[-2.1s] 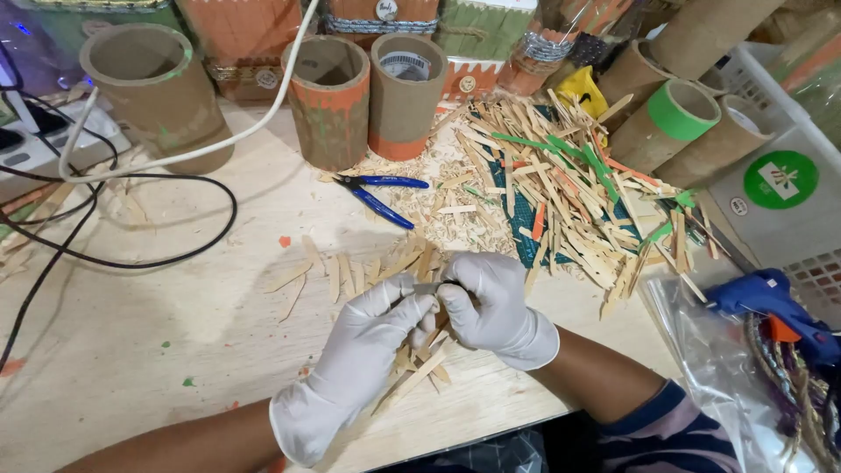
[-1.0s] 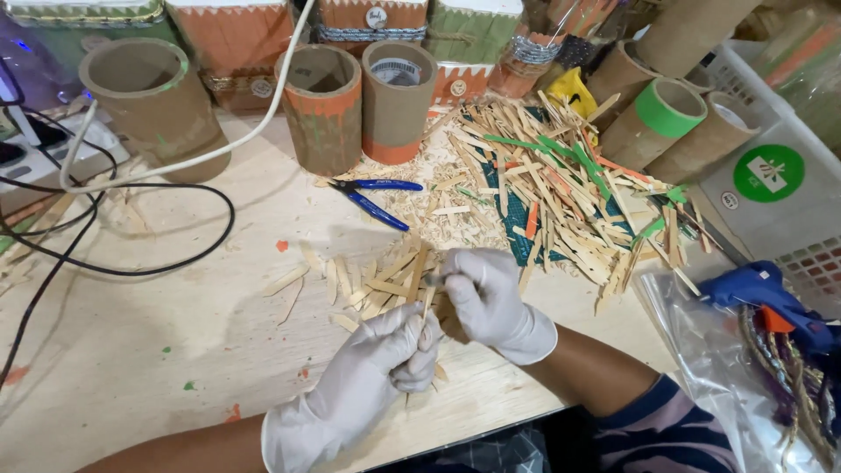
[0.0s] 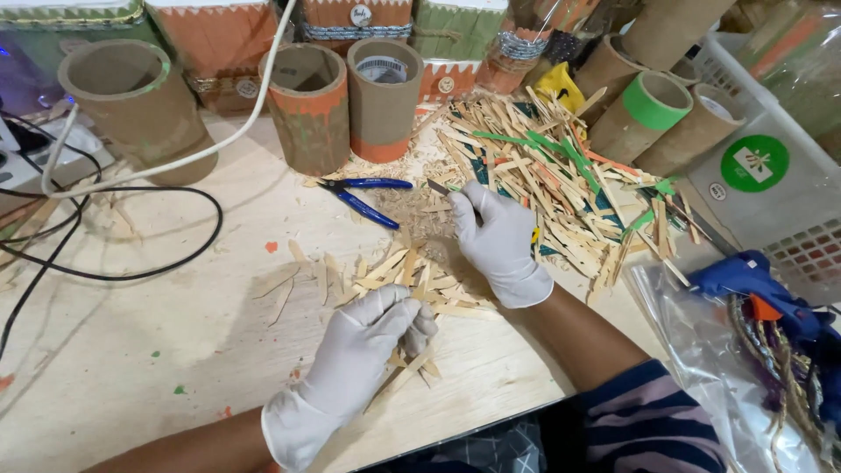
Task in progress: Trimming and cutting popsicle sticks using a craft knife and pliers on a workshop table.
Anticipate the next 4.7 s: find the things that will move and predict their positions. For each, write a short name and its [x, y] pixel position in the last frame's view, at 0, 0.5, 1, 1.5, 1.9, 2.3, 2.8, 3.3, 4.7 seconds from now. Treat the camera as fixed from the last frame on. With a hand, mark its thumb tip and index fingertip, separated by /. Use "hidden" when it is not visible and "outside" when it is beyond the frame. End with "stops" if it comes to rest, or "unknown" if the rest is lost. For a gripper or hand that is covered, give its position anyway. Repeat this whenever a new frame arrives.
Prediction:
yellow and black craft knife: [476, 212] [478, 198] [430, 260] [417, 269] [466, 226] [422, 283] [456, 253] [421, 293] [448, 264]
pointed wooden popsicle stick: [414, 302] [402, 285] [402, 281] [409, 283] [414, 293] [413, 297] [421, 296] [408, 293] [418, 303]
left hand: [414, 304]/[426, 318] [413, 295]/[418, 287] [395, 275]/[408, 289] [398, 279]/[402, 300] [410, 294]/[417, 315] [407, 290]/[413, 318] [407, 296]/[416, 318] [392, 295]/[414, 291] [397, 287]/[403, 312]
right hand: [457, 194]/[469, 216] [461, 181]/[476, 200] [414, 253]/[425, 269] [410, 266]/[430, 275] [453, 219]/[464, 244] [418, 284]/[429, 293] [446, 246]/[457, 274] [414, 293]/[419, 299] [436, 257]/[446, 276]

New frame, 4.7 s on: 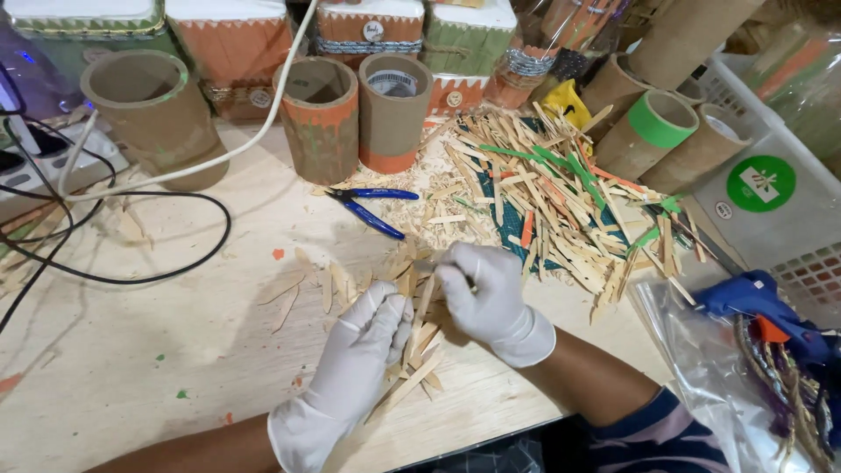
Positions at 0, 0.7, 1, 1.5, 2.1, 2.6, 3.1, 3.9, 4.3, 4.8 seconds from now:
yellow and black craft knife: [453, 275] [485, 210] [486, 206] [467, 223] [545, 175] [698, 164] [666, 217] [613, 233] [623, 228] [607, 237]
left hand: [401, 296]/[407, 322] [422, 321]/[420, 350] [414, 297]/[420, 296] [407, 272]/[410, 278] [313, 216]/[315, 205] [318, 220]/[324, 205] [339, 233]/[348, 217] [346, 246]/[363, 240] [342, 243]/[358, 239] [354, 253]/[367, 245]
right hand: [441, 268]/[451, 287] [474, 196]/[487, 224] [473, 192]/[482, 209] [449, 218]/[464, 224] [542, 151]/[531, 170] [740, 127]/[700, 156] [637, 217]/[638, 223] [592, 223]/[592, 200] [610, 221]/[612, 204] [564, 219]/[566, 223]

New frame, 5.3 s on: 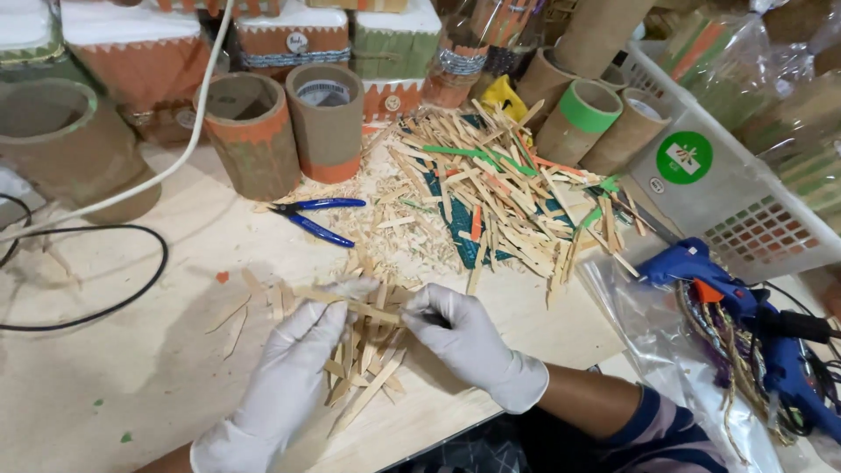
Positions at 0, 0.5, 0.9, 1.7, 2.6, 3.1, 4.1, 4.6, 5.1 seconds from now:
yellow and black craft knife: [435, 318] [462, 266] [434, 290] [375, 301] [388, 315] [429, 264] [386, 315] [431, 253] [401, 302]
plain wooden popsicle stick: [352, 306] [318, 271] [362, 327] [362, 315] [365, 359] [373, 353] [374, 357] [394, 388] [376, 334]
left hand: [344, 309]/[370, 288] [323, 273]/[344, 275] [365, 315]/[378, 330] [361, 311]/[373, 331] [367, 333]/[366, 366] [368, 335]/[379, 364] [369, 331]/[382, 350] [398, 383]/[406, 409] [375, 327]/[388, 336]
right hand: [404, 318]/[406, 319] [453, 267]/[433, 260] [424, 301]/[408, 297] [377, 307]/[390, 319] [375, 320]/[402, 322] [418, 263]/[436, 283] [377, 322]/[405, 325] [424, 249]/[413, 266] [401, 308]/[406, 316]

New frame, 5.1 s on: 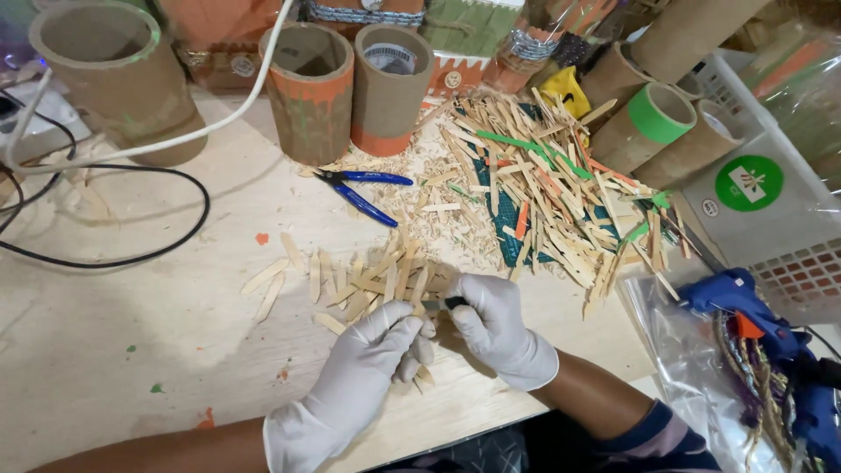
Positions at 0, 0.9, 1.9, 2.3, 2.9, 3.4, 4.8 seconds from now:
yellow and black craft knife: [455, 302] [517, 243] [448, 328] [484, 254] [471, 281] [449, 315] [482, 262]
plain wooden popsicle stick: [418, 328] [435, 367] [421, 365] [440, 405] [411, 314] [416, 335] [416, 334]
left hand: [417, 320]/[429, 332] [438, 368]/[438, 397] [431, 360]/[423, 375] [449, 391]/[438, 437] [406, 308]/[432, 331] [412, 329]/[426, 317] [417, 331]/[432, 346]
right hand: [459, 310]/[454, 316] [501, 234]/[516, 265] [443, 339]/[450, 335] [470, 251]/[490, 278] [464, 280]/[485, 300] [441, 319]/[448, 324] [473, 257]/[489, 284]

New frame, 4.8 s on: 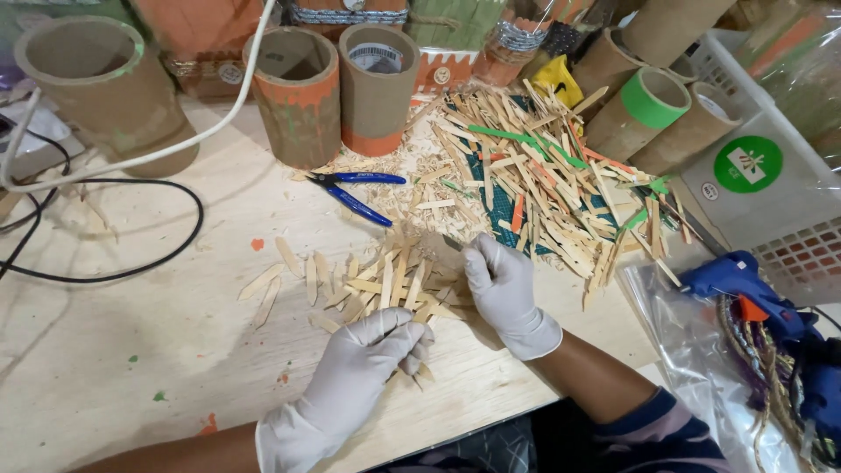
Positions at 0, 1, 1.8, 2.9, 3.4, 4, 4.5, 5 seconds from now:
yellow and black craft knife: [476, 256] [478, 291] [447, 337] [430, 302] [439, 312] [464, 271] [454, 307] [449, 314]
plain wooden popsicle stick: [413, 331] [426, 315] [402, 286] [412, 319] [416, 347] [418, 323] [415, 326] [417, 342]
left hand: [414, 328]/[429, 342] [411, 309]/[431, 296] [388, 277]/[400, 252] [414, 312]/[420, 337] [421, 332]/[420, 359] [417, 326]/[428, 352] [419, 324]/[436, 326] [424, 331]/[426, 354]
right hand: [466, 251]/[484, 278] [453, 294]/[452, 297] [425, 325]/[444, 329] [430, 308]/[441, 314] [439, 322]/[444, 315] [461, 273]/[473, 284] [447, 313]/[454, 312] [438, 323]/[456, 317]

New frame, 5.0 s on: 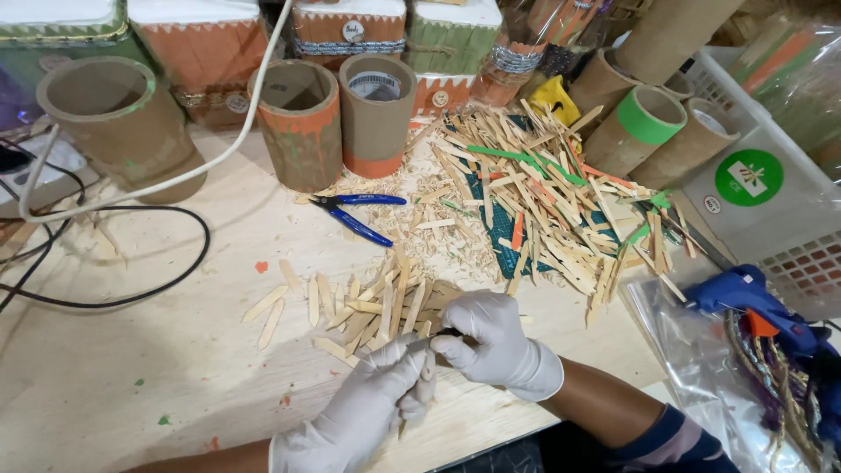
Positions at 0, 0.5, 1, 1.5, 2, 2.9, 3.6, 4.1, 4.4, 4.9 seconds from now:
yellow and black craft knife: [448, 334] [479, 272] [455, 317] [445, 341] [477, 264] [441, 332] [442, 342] [471, 268] [456, 301] [442, 330]
plain wooden popsicle stick: [418, 361] [429, 406] [413, 344] [424, 373] [426, 365] [417, 374] [417, 382] [437, 419] [412, 355] [415, 357]
left hand: [425, 350]/[427, 373] [441, 404]/[433, 430] [419, 338]/[423, 359] [432, 359]/[430, 389] [428, 370]/[430, 398] [420, 368]/[420, 381] [423, 385]/[416, 393] [439, 409]/[432, 452] [414, 352]/[420, 380] [423, 356]/[434, 358]
right hand: [436, 342]/[455, 336] [477, 264]/[488, 296] [447, 323]/[455, 335] [434, 351]/[457, 343] [466, 265]/[486, 287] [435, 340]/[446, 334] [432, 353]/[452, 342] [460, 266]/[475, 286] [452, 303]/[461, 318] [439, 341]/[441, 303]

